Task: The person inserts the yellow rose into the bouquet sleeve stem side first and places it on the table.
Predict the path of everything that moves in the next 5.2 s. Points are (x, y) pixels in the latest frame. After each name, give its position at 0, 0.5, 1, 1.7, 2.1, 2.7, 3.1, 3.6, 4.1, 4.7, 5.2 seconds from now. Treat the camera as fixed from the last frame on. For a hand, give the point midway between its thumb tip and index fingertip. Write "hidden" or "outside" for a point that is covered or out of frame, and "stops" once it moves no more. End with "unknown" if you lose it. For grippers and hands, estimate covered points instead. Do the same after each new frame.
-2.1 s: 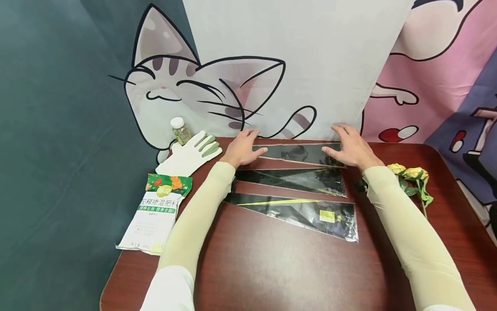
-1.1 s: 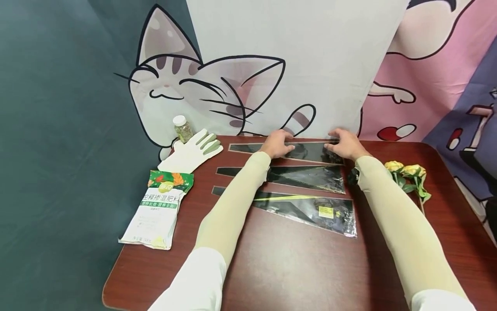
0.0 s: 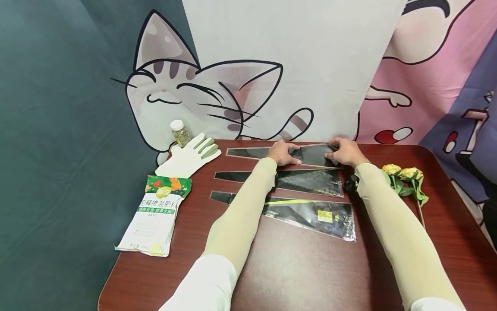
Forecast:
black tapered bouquet sleeve: (303, 155) (304, 154) (302, 154) (271, 154) (280, 154) stops
left hand: (300, 154) (301, 154) (301, 154) (307, 155) (324, 148) (332, 146) (330, 146) (329, 148) (332, 149) (330, 151) (328, 150)
right hand: (328, 149) (332, 143) (339, 142) (335, 145) (334, 146) (330, 150) (330, 151) (333, 150) (335, 155) (339, 156) (340, 157)

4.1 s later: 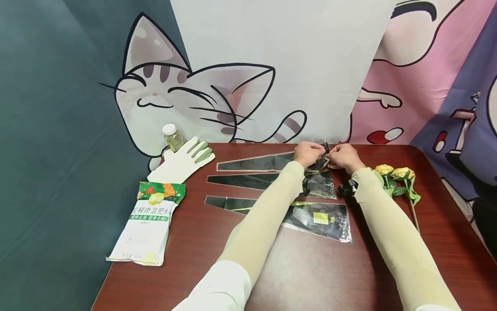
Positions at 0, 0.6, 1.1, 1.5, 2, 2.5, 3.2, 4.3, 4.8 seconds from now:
yellow rose with stem: hidden hidden hidden hidden (375, 198) (375, 198) (375, 198) (379, 202) (377, 185)
right hand: (329, 156) (332, 157) (334, 158) (334, 154) (340, 153) (361, 165) (393, 199) (387, 237) (377, 218)

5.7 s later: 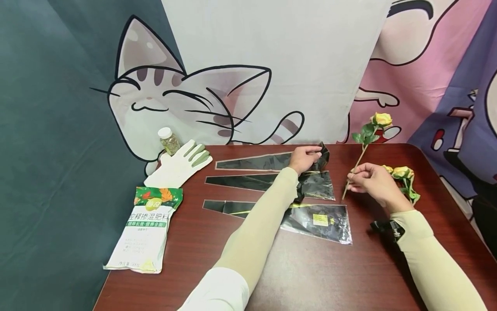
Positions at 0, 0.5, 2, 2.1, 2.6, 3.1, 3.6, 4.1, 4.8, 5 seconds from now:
yellow rose with stem: (364, 149) (363, 137) (357, 133) (357, 133) (355, 136) (354, 137) (347, 139) stops
right hand: (351, 176) (344, 155) (337, 145) (336, 145) (333, 147) (333, 146) (328, 149) (330, 146) (339, 142) (339, 141)

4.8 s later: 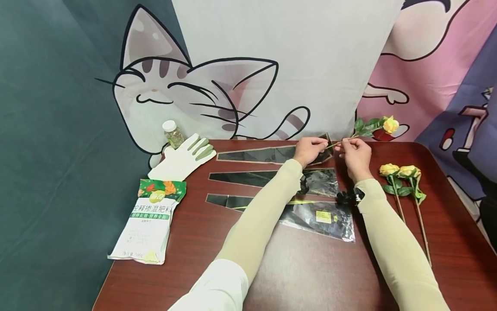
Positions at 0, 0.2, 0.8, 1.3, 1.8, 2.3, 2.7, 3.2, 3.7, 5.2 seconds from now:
yellow rose with stem: (354, 136) (354, 137) (350, 137) (344, 139) (342, 138) (342, 141) (342, 140) (339, 140) stops
right hand: (345, 140) (345, 139) (340, 140) (334, 142) (336, 141) (342, 139) (344, 138) (341, 140) stops

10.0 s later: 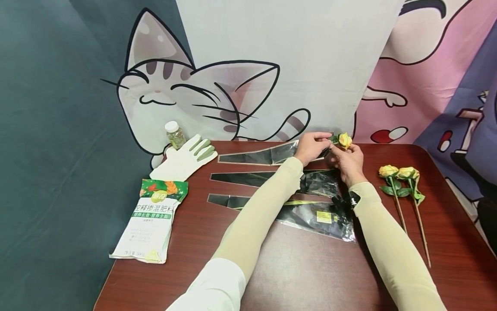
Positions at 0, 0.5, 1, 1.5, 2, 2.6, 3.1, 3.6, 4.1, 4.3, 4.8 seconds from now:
yellow rose with stem: (336, 143) (336, 143) (336, 146) (334, 145) (332, 147) (333, 144) (331, 145) (330, 151) (326, 155) (324, 156) (321, 157)
right hand: (338, 144) (349, 140) (345, 145) (339, 145) (335, 145) (338, 141) (336, 143) (334, 146) (330, 150) (329, 151) (326, 154)

